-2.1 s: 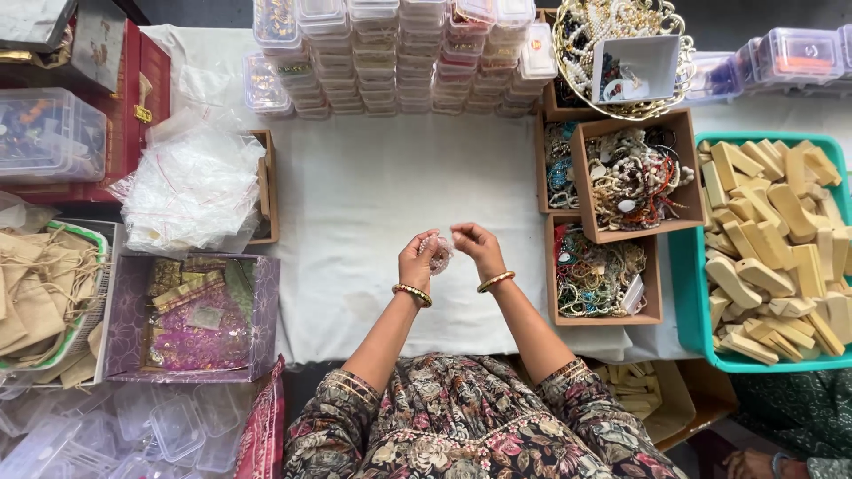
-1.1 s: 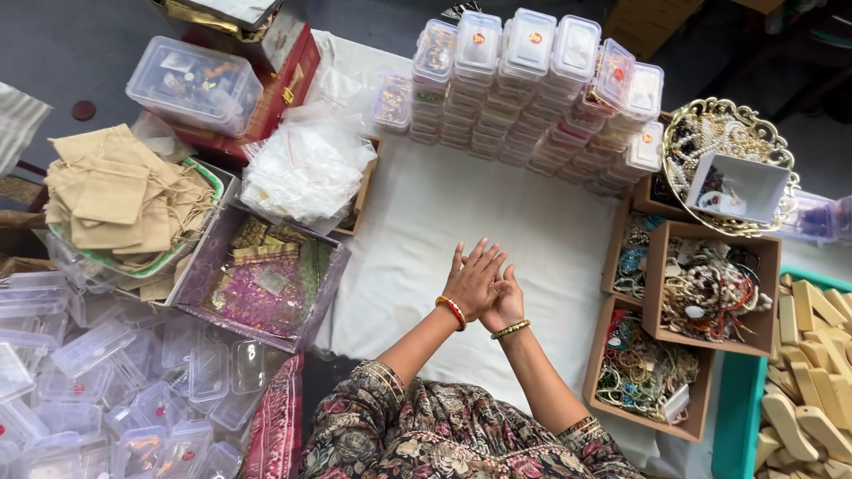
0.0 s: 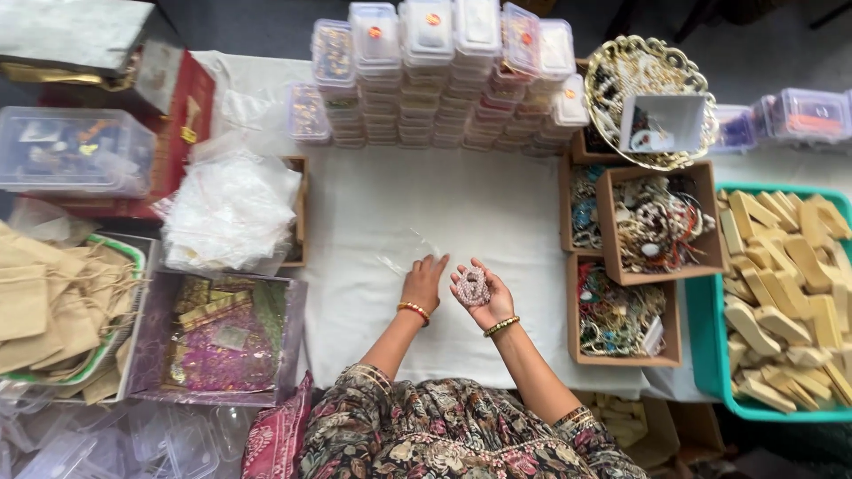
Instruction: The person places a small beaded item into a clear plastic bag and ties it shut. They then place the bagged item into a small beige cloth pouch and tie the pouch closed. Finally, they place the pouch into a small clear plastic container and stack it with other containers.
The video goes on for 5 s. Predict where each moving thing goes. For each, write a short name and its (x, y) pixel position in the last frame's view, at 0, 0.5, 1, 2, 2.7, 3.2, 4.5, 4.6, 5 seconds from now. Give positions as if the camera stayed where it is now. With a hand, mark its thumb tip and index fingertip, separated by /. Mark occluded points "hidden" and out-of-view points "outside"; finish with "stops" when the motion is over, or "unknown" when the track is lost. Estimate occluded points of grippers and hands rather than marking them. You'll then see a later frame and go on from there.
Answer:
pink beaded necklace: (471, 286) (486, 310) (484, 315) (462, 303) (459, 302) (453, 304) (454, 293) stops
small clear plastic bag: (410, 251) (412, 252) (403, 250) (457, 289) (428, 276) (423, 282) (422, 274) stops
left hand: (431, 289)/(446, 255) (431, 282)/(425, 265) (413, 272)/(415, 271) (448, 287)/(448, 284) stops
right hand: (487, 270)/(472, 258) (499, 295)/(484, 283) (496, 300)/(481, 290) (471, 284)/(459, 284) (467, 280)/(451, 284) (453, 299)/(447, 290) (455, 297)/(457, 284) (454, 295)/(454, 284) (454, 285)/(456, 286)

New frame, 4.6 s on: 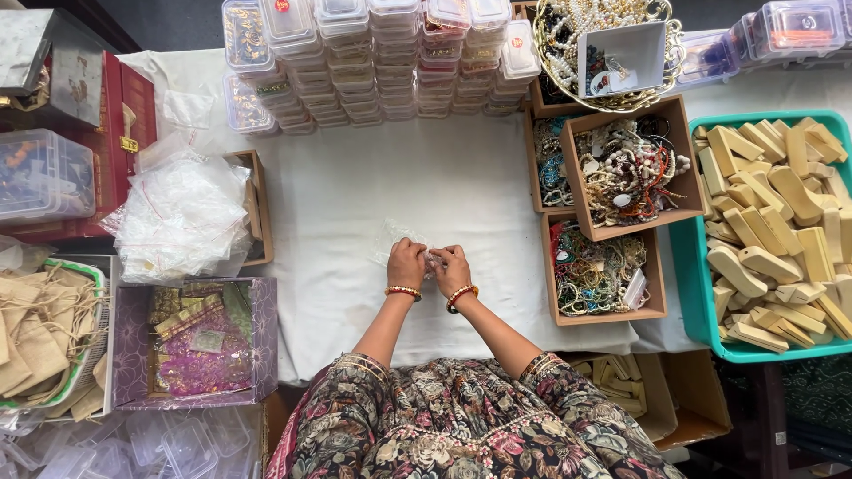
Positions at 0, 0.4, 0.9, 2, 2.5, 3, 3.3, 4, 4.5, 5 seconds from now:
pink beaded necklace: (433, 261) (428, 261) (431, 254) (409, 246) (418, 249) (422, 265) (424, 262) (433, 273) (430, 273) (404, 275)
small clear plastic bag: (399, 241) (396, 239) (396, 237) (402, 239) (418, 248) (422, 264) (424, 261) (432, 271) (429, 270) (403, 272)
left hand: (421, 252)/(424, 247) (421, 251)/(424, 245) (422, 252)/(425, 247) (408, 271)/(397, 254) (400, 250)/(396, 249) (405, 284)/(405, 281) (412, 270)/(406, 270) (432, 262)/(421, 257) (425, 254)/(422, 252) (387, 236)/(380, 255)
right hand: (433, 262)/(432, 251) (432, 253)/(435, 253) (430, 248)/(435, 239) (427, 243)/(424, 239) (438, 237)/(441, 235) (444, 275)/(446, 271) (443, 261)/(447, 257) (443, 287)/(435, 263) (432, 273)/(431, 261) (402, 276)/(393, 264)

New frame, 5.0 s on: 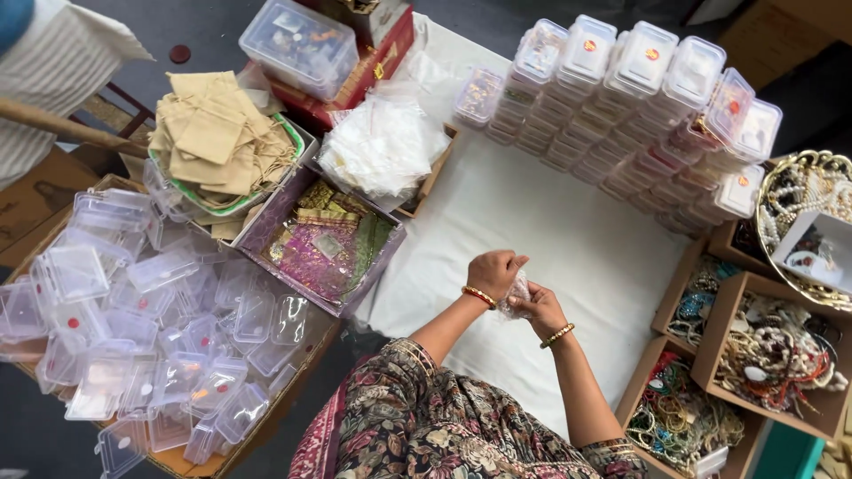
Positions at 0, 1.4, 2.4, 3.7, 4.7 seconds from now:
pink beaded necklace: (515, 298) (539, 291) (542, 312) hidden (547, 288)
small clear plastic bag: (515, 295) (539, 288) (544, 310) hidden (547, 288)
beige cloth drawstring pouch: hidden (206, 85) (500, 212) (519, 255) (519, 250)
left hand: (529, 258)/(509, 269) (231, 96)/(229, 88) (520, 240)/(521, 241) (530, 279)/(527, 276) (547, 276)/(555, 269)
right hand: (510, 298)/(507, 284) (539, 282)/(541, 279) (541, 308)/(544, 303) (527, 303)/(531, 289) (536, 288)/(551, 274)

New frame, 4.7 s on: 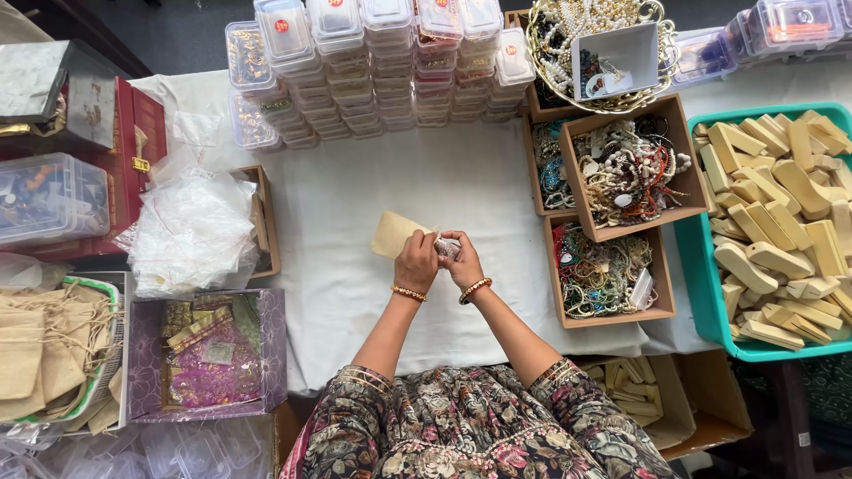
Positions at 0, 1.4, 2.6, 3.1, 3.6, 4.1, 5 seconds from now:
beige cloth drawstring pouch: (398, 237) (448, 240) (454, 241) (450, 248) (451, 250) (460, 254) (452, 252)
left hand: (433, 244)/(435, 234) (444, 226)/(443, 230) (433, 230)/(436, 232) (429, 235)/(431, 237) (423, 231)/(425, 237) (451, 248)/(447, 241) (441, 243)/(436, 243)
right hand: (438, 254)/(442, 233) (457, 236)/(467, 211) (470, 239)/(473, 236) (464, 252)/(467, 240) stops

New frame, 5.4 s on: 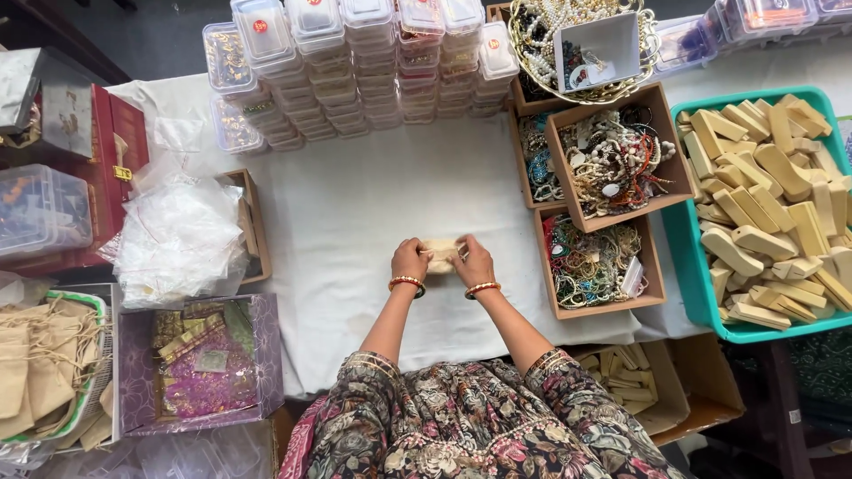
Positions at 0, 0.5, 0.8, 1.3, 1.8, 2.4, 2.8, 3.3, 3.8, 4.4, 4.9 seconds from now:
beige cloth drawstring pouch: (441, 254) (437, 253) (435, 251) (444, 241) (429, 247) (418, 253) (411, 258) (408, 257) (424, 258) (430, 265) (472, 258)
small clear hinged plastic container: hidden hidden hidden hidden hidden hidden hidden hidden outside outside (382, 258)
left hand: (431, 253)/(424, 252) (427, 242)/(422, 239) (434, 264)/(434, 238) (425, 236)/(401, 222) (412, 236)/(422, 235) (415, 252)/(402, 229) (409, 254)/(394, 237) (213, 367)/(185, 374) outside outside (366, 242)/(342, 223)
right hand: (447, 258)/(456, 251) (448, 264)/(437, 247) (443, 254)/(439, 238) (445, 247)/(449, 233) (429, 253)/(432, 234) (421, 259)/(424, 242) (411, 266)/(410, 242) (409, 255)/(408, 244) (424, 256)/(425, 245) (430, 262)/(432, 251) (473, 258)/(479, 246)

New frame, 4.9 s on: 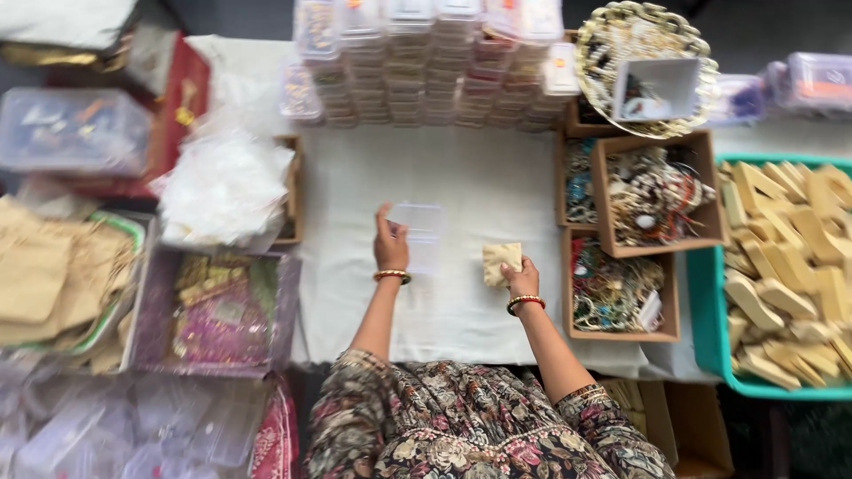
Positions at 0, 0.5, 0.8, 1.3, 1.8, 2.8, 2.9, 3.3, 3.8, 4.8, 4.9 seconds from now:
beige cloth drawstring pouch: (501, 263) (483, 253) (444, 259) (444, 260) (447, 265) (452, 273) (451, 271) (456, 271) (451, 270) (451, 248) (450, 248)
small clear hinged plastic container: (417, 245) (451, 255) (443, 257) (448, 257) (451, 262) (452, 264) (453, 262) (453, 264) (451, 263) (451, 251) (450, 250)
left hand: (404, 227)/(387, 204) (440, 272)/(437, 240) (433, 276)/(427, 243) (445, 262)/(442, 252) (440, 256)/(436, 257) (447, 278)/(449, 260) (442, 276)/(454, 261) (439, 276)/(454, 258) (443, 280)/(463, 259) (427, 294)/(438, 287) (419, 285)/(429, 275)
right hand: (502, 262)/(509, 253) (488, 260)/(493, 242) (451, 267)/(454, 244) (452, 270)/(451, 252) (456, 280)/(456, 261) (453, 292)/(457, 263) (454, 293)/(458, 265) (487, 279)/(490, 265) (470, 284)/(468, 276) (465, 278)/(461, 261) (462, 276)/(460, 259)

